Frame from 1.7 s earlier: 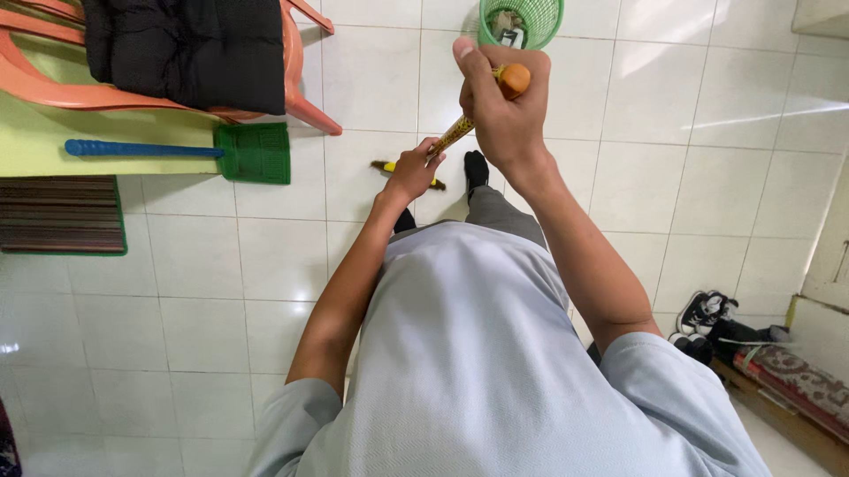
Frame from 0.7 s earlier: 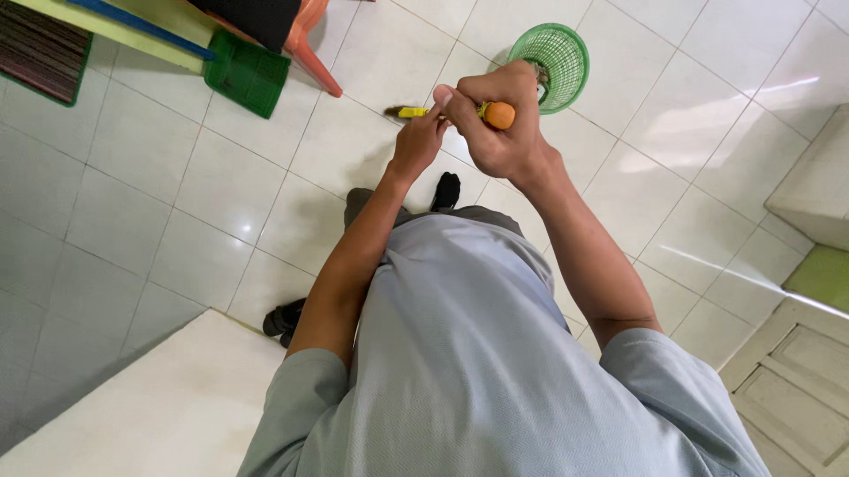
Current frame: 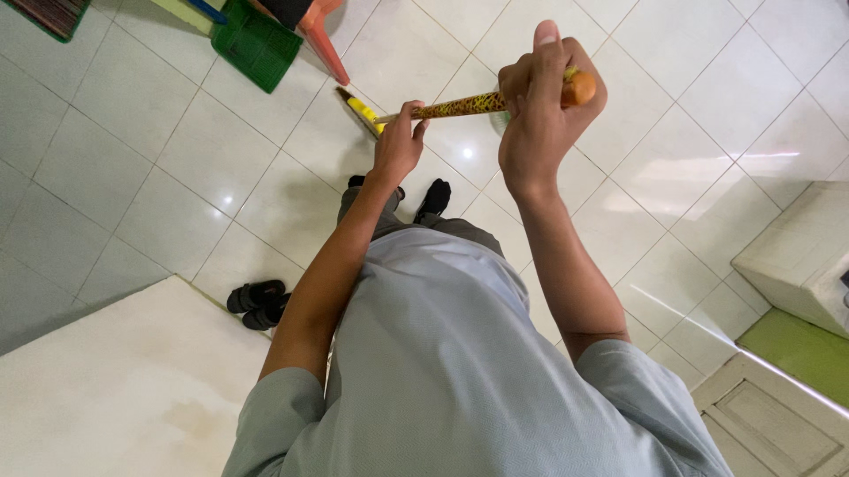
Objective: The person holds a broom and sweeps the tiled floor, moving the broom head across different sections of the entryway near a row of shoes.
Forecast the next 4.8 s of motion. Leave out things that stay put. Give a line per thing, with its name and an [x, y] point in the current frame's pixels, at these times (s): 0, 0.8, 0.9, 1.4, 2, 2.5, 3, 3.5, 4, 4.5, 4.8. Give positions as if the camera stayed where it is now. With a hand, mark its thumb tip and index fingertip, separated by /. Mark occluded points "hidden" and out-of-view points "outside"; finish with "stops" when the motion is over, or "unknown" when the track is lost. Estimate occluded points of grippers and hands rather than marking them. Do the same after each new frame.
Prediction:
yellow broom with leopard-print handle: [431, 111] [360, 133] [339, 140] [215, 208] [182, 266] [156, 257] [21, 252] outside outside outside outside
left hand: [426, 124]/[419, 108] [353, 141]/[349, 125] [332, 148]/[328, 131] [189, 253]/[170, 206] [113, 342]/[89, 312] [21, 381]/[4, 354] [7, 312]/outside [0, 236]/outside outside outside outside
right hand: [549, 34]/[546, 96] [341, 123]/[365, 130] [316, 137]/[336, 136] [251, 218]/[232, 196] [239, 250]/[222, 228] [164, 264]/[149, 262] [38, 257]/[12, 258] outside outside outside outside

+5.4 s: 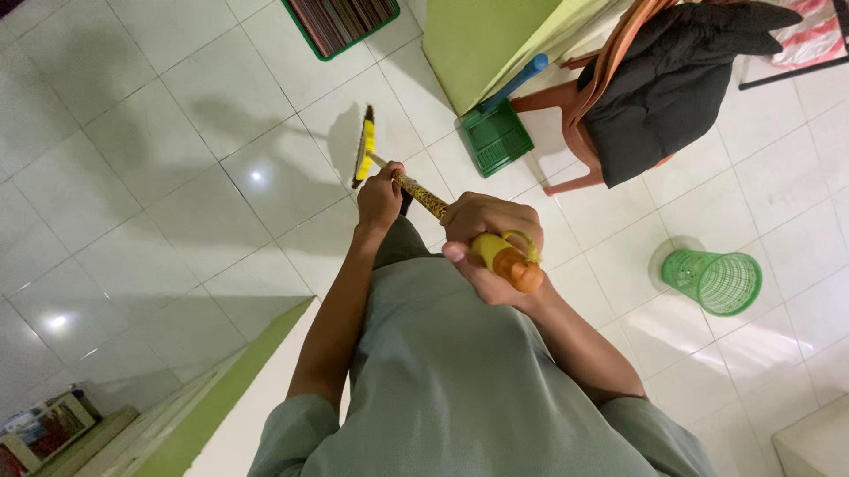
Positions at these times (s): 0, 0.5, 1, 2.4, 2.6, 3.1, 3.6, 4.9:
yellow broom with leopard-print handle: [403, 182] [341, 87] [377, 63] [406, 98] [404, 108] [403, 143] [392, 170] [334, 41]
left hand: [397, 179]/[401, 171] [348, 107]/[345, 98] [390, 88]/[375, 75] [411, 112]/[409, 95] [414, 123]/[413, 107] [415, 156]/[418, 143] [401, 181]/[409, 167] [344, 68]/[360, 55]
right hand: [439, 244]/[464, 246] [407, 97]/[411, 115] [418, 63]/[423, 91] [428, 124]/[415, 155] [418, 132]/[401, 165] [406, 167]/[381, 197] [383, 194]/[353, 227] [307, 46]/[282, 85]

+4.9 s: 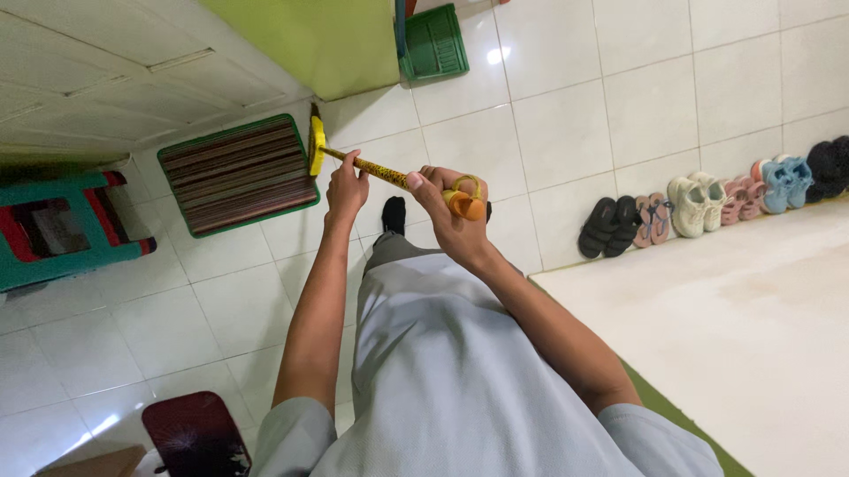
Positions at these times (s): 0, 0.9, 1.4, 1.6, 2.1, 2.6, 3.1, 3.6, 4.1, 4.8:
yellow broom with leopard-print handle: [365, 164] [343, 161] [356, 163] [374, 161] [409, 155] [441, 149] [406, 159] [367, 178] [410, 185] [456, 177]
left hand: [366, 171]/[357, 152] [348, 171]/[339, 147] [362, 172]/[354, 149] [380, 170]/[374, 147] [410, 164]/[408, 140] [440, 160]/[442, 135] [416, 170]/[413, 146] [392, 187]/[373, 163] [426, 187]/[401, 166] [457, 176]/[429, 159]
right hand: [414, 173]/[438, 210] [389, 173]/[390, 212] [391, 166]/[395, 210] [400, 168]/[405, 211] [441, 167]/[442, 210] [463, 159]/[460, 203] [474, 167]/[485, 223] [433, 154]/[450, 194] [446, 163]/[472, 202] [490, 168]/[521, 194]

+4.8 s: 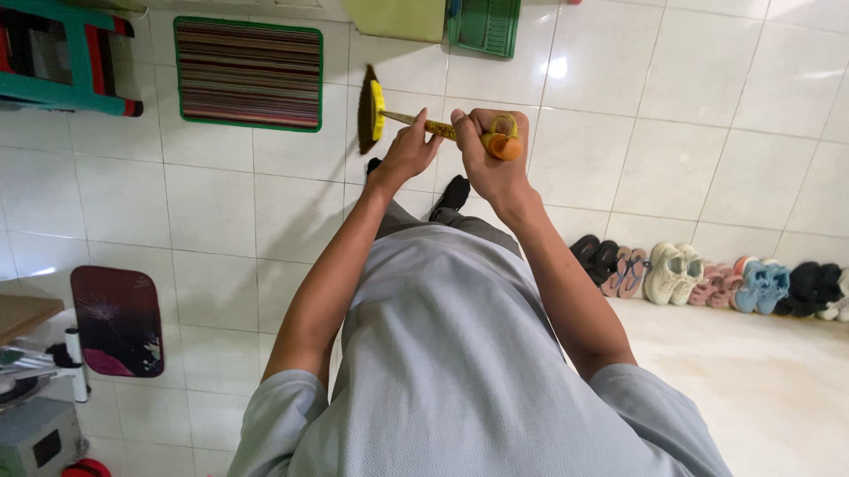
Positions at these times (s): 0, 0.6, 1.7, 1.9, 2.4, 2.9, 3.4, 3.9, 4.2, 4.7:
yellow broom with leopard-print handle: [432, 127] [467, 121] [519, 113] [512, 113] [456, 135] [424, 188] [377, 234] [394, 232] [420, 219] [510, 174]
left hand: [441, 136]/[422, 110] [473, 129]/[457, 101] [522, 118]/[514, 103] [513, 122]/[509, 100] [459, 145]/[440, 123] [434, 185]/[423, 175] [400, 221]/[387, 210] [418, 218]/[391, 202] [437, 205]/[410, 190] [505, 169]/[476, 154]
right hand: [456, 112]/[478, 154] [492, 116]/[520, 154] [545, 83]/[574, 136] [562, 74]/[583, 136] [541, 76]/[550, 126] [466, 153]/[492, 190] [416, 225]/[427, 251] [428, 228]/[448, 256] [463, 212]/[480, 241] [593, 154]/[604, 188]

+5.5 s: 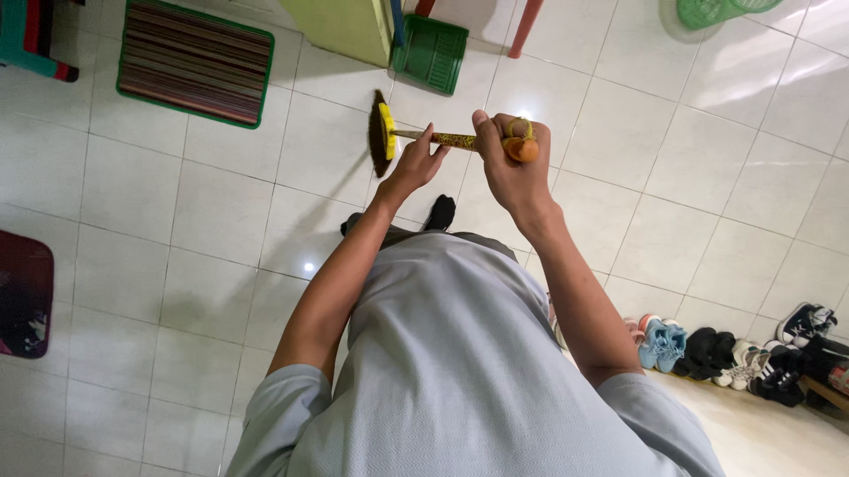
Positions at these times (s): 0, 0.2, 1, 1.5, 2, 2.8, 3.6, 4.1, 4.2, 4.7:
yellow broom with leopard-print handle: [440, 138] [454, 135] [509, 139] [525, 152] [472, 157] [409, 161] [509, 148] [568, 133] [572, 127] [598, 89]
left hand: [449, 144]/[430, 123] [457, 146]/[441, 126] [506, 154]/[498, 128] [522, 169]/[520, 147] [476, 173]/[470, 149] [419, 171]/[399, 154] [499, 162]/[488, 136] [548, 152]/[550, 123] [551, 148]/[556, 118] [576, 123]/[578, 104]
right hand: [478, 111]/[496, 159] [503, 109]/[518, 158] [572, 116]/[577, 172] [604, 135]/[607, 195] [565, 136]/[585, 195] [478, 118]/[487, 154] [585, 124]/[598, 173] [642, 109]/[651, 161] [643, 102]/[654, 153] [675, 44]/[690, 100]

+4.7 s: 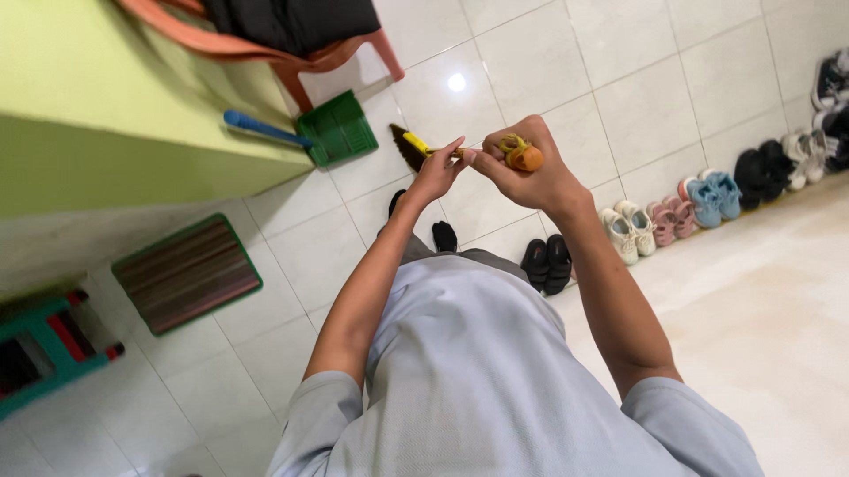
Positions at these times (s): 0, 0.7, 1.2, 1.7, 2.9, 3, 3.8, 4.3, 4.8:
yellow broom with leopard-print handle: [458, 154] [471, 110] [502, 98] [510, 144] [483, 271] [483, 280] [422, 344] [351, 398] [284, 442]
left hand: [472, 158]/[462, 137] [475, 142]/[483, 112] [495, 125]/[510, 96] [490, 168]/[496, 142] [471, 296]/[488, 277] [469, 336]/[489, 307] [431, 459]/[418, 415] [331, 394]/[336, 360] [310, 417]/[290, 394]
right hand: [467, 152]/[512, 176] [452, 109]/[491, 127] [479, 93]/[493, 132] [559, 116]/[538, 156] [468, 267]/[479, 266] [459, 281]/[472, 272] [420, 355]/[419, 332] [343, 403]/[349, 392] outside

